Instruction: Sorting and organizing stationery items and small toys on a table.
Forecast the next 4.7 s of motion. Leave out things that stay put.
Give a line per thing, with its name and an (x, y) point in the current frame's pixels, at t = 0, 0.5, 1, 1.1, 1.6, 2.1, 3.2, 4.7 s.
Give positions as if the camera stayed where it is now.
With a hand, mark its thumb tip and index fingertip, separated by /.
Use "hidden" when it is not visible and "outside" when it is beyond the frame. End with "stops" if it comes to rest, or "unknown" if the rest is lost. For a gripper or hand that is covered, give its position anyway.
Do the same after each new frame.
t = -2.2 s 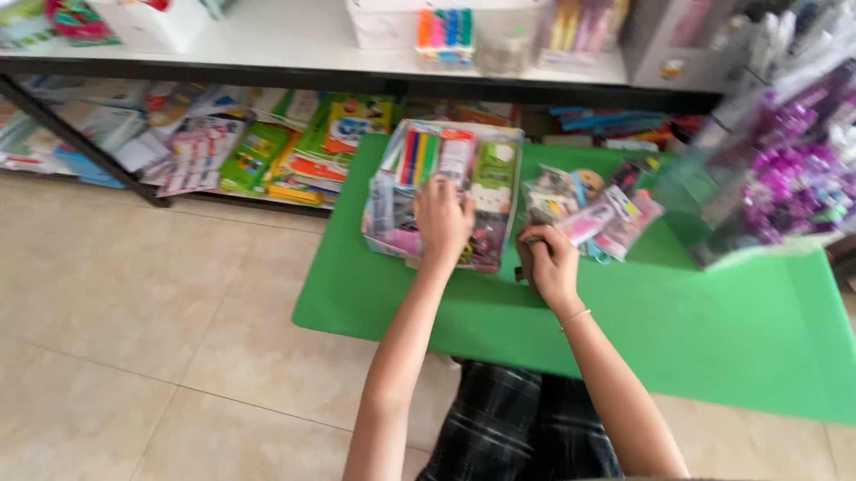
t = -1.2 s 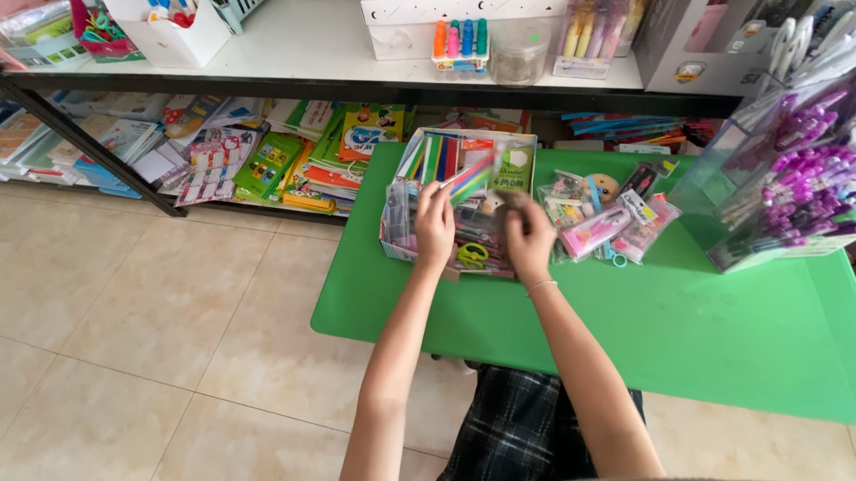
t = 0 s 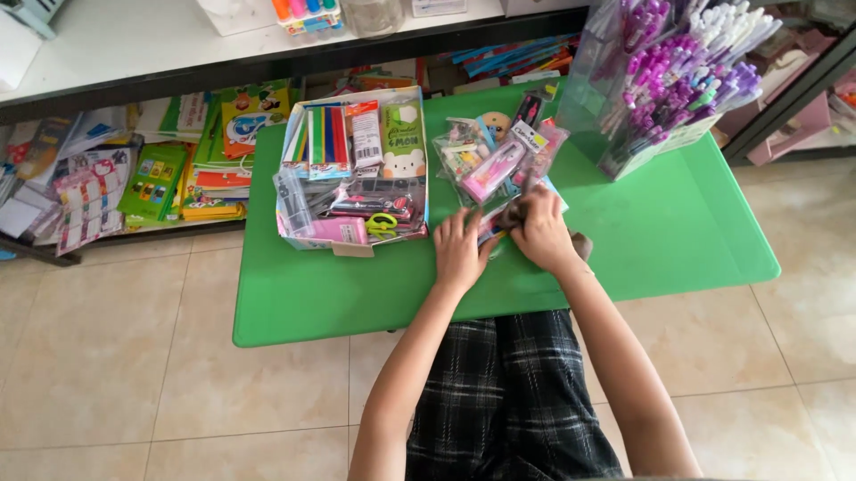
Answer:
brown cleaning cloth: (548, 232) (574, 254) (572, 251) (586, 248) (586, 246) (617, 234) (598, 253) (580, 259)
clear pack of colored sticks: (511, 218) (529, 212) (528, 211) (520, 217) (515, 220) (511, 220) (506, 229) (517, 221)
left hand: (496, 239)/(478, 208) (490, 253)/(480, 229) (487, 248)/(481, 235) (488, 246)/(479, 238) (481, 245)/(476, 242) (477, 244)/(476, 241) (479, 251)/(474, 250) (484, 249)/(483, 247)
right hand: (514, 224)/(520, 198) (499, 227)/(498, 216) (496, 231)/(495, 223) (512, 223)/(514, 214) (505, 221)/(516, 218) (533, 203)/(544, 212) (526, 210)/(544, 216) (505, 217)/(516, 223)

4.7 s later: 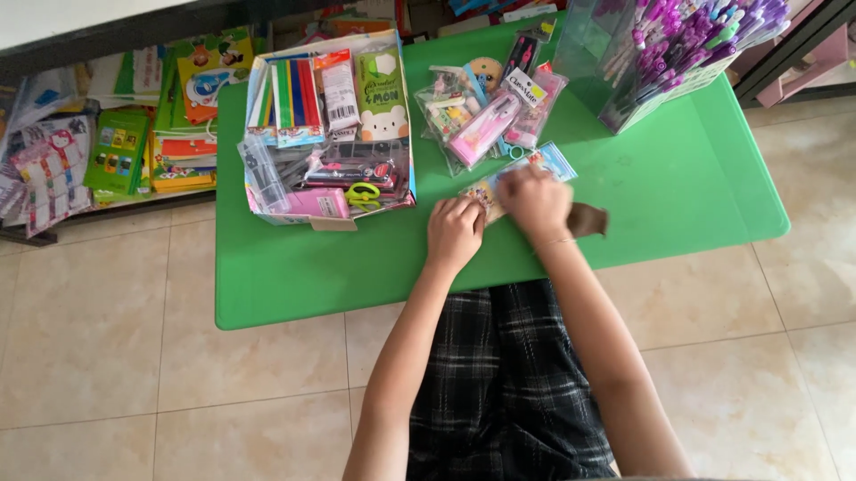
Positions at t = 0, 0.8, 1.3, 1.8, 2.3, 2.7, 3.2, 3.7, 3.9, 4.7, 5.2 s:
brown cleaning cloth: (586, 219) (604, 211) (564, 221) (590, 218) (616, 211) (625, 203) (623, 223) (637, 190) (582, 200) (577, 181) (576, 185)
clear pack of colored sticks: (518, 182) (514, 185) (531, 173) (517, 179) (518, 181) (519, 179) (518, 179) (517, 181) (530, 169) (523, 181) (517, 238)
left hand: (482, 213)/(480, 211) (485, 215)/(481, 220) (485, 216)/(484, 214) (485, 215)/(484, 216) (487, 217)/(485, 218) (489, 216)/(486, 219) (489, 215)/(487, 220) (492, 215)/(487, 219) (490, 214)/(487, 216) (510, 221)/(491, 201) (509, 295)/(488, 270)
right hand: (504, 177)/(515, 182) (532, 165)/(542, 170) (500, 183)/(505, 185) (502, 183)/(513, 188) (529, 173)/(548, 181) (538, 165)/(556, 173) (542, 172)/(559, 180) (567, 161)/(573, 164) (497, 183)/(513, 184) (573, 171)/(577, 172) (583, 172)/(583, 174)

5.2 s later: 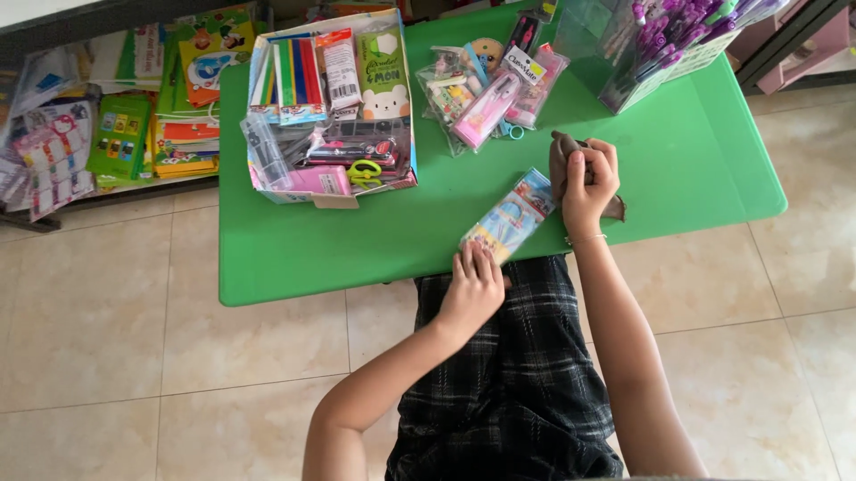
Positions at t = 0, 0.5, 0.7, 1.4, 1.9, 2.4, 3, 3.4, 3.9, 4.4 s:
brown cleaning cloth: (568, 166) (575, 169) (545, 174) (435, 169) (386, 164) (381, 163) (443, 172) (472, 177) (548, 179) (595, 197)
clear pack of colored sticks: (511, 219) (481, 127) (507, 91) (532, 98) stops
clear pack of colored sticks: (298, 77) (298, 77) (298, 77) (298, 77) (300, 78) (308, 95) (368, 116) (428, 133) (493, 182) (499, 191)
left hand: (502, 274)/(482, 250) (452, 181)/(457, 181) (486, 137)/(484, 126) (330, 133)/(298, 117) (306, 119)/(302, 111) (286, 125)/(279, 119) (322, 144)/(323, 145) (373, 161)/(379, 160) (457, 199)/(440, 174) (477, 224)/(463, 193)
right hand: (575, 152)/(576, 155) (596, 147)/(587, 149) (548, 157)/(553, 151) (399, 163)/(388, 143) (351, 168)/(338, 127) (381, 150)/(383, 141) (448, 139)/(442, 141) (494, 138)/(470, 133) (543, 150)/(555, 131) (513, 164)/(525, 168)

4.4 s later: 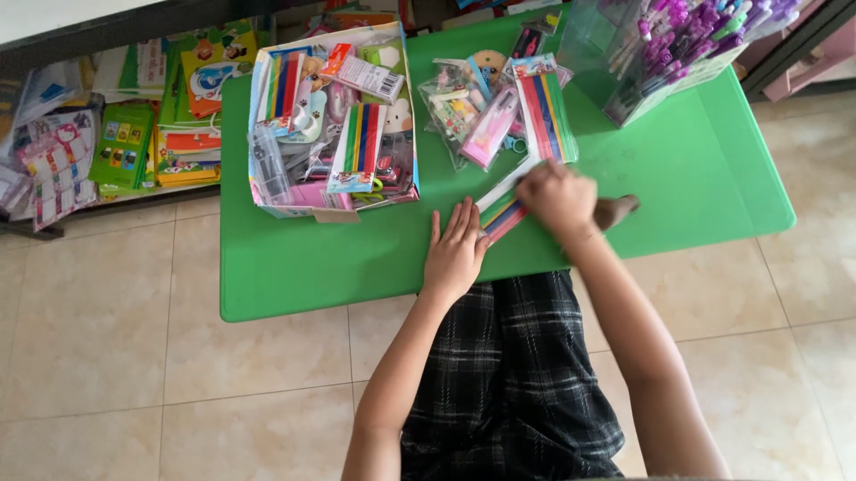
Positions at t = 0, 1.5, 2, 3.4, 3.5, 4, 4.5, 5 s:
brown cleaning cloth: (609, 210) (579, 230) (580, 241) (621, 231) (635, 220) (626, 226) (575, 250) (576, 221)
right hand: (524, 177)/(536, 181) (512, 193)/(517, 192) (501, 215)/(500, 201) (530, 200)/(542, 210) (543, 181)/(553, 190) (540, 192)/(549, 191) (491, 236)/(500, 231) (492, 238)/(492, 232)

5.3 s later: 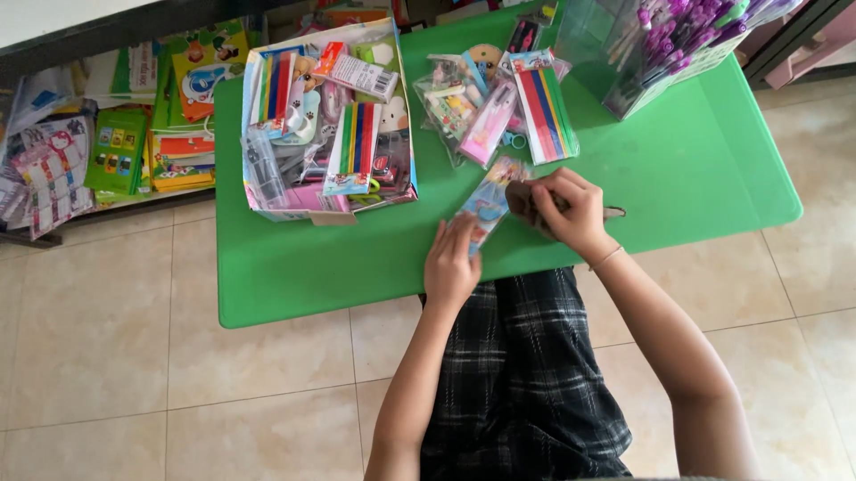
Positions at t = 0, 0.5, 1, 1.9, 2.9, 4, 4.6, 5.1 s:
brown cleaning cloth: (535, 206) (592, 216) (581, 199) (573, 192) (571, 224) (591, 208) (585, 201) (600, 200)
clear pack of colored sticks: (488, 204) (487, 205) (488, 212) (528, 253) (511, 190) (495, 190) (505, 179) (498, 184)
left hand: (473, 246)/(473, 217) (487, 250)/(480, 232) (490, 254)/(490, 247) (485, 227)/(490, 197) (509, 254)/(487, 233) (481, 226)/(480, 217) stops
right hand: (535, 190)/(534, 189) (499, 198)/(501, 195) (496, 174)/(503, 173) (513, 221)/(491, 214) (490, 212)/(493, 204) (521, 158)/(526, 160) (501, 166)/(502, 168) (511, 168)/(516, 168)

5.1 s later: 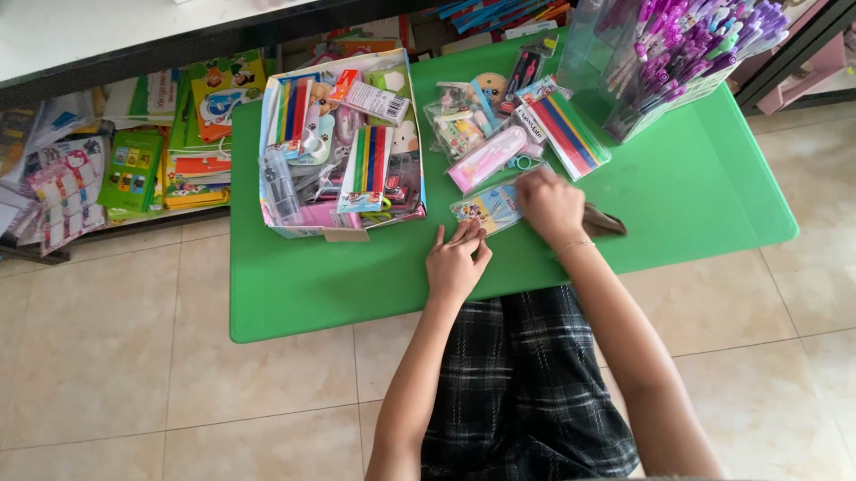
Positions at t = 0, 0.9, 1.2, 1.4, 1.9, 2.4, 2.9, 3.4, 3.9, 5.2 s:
brown cleaning cloth: (599, 222) (589, 242) (608, 254) (604, 254) (577, 258) (582, 265) (581, 236) (567, 231) (422, 203) (605, 180)
clear pack of colored sticks: (502, 204) (507, 197) (505, 200) (508, 198) (508, 198) (518, 205) (508, 224) (548, 110) stops
clear pack of colored sticks: (366, 167) (366, 167) (366, 167) (366, 167) (366, 167) (366, 167) (366, 167) (366, 167) (361, 160) (520, 222)
left hand: (482, 242)/(483, 234) (479, 241)/(480, 232) (480, 241)/(481, 232) (480, 240)/(481, 233) (483, 241)/(480, 232) (502, 250)/(494, 205) (473, 258)/(476, 254) (529, 187)/(513, 163) (374, 163)/(367, 157) (482, 225)/(481, 211)
right hand: (513, 189)/(518, 189) (500, 220)/(509, 220) (544, 195)/(551, 204) (525, 206)/(536, 220) (491, 234)/(496, 232) (510, 228)/(508, 219) (612, 214)/(600, 206) (572, 193)/(575, 186) (407, 181)/(405, 170) (637, 147)/(636, 146)

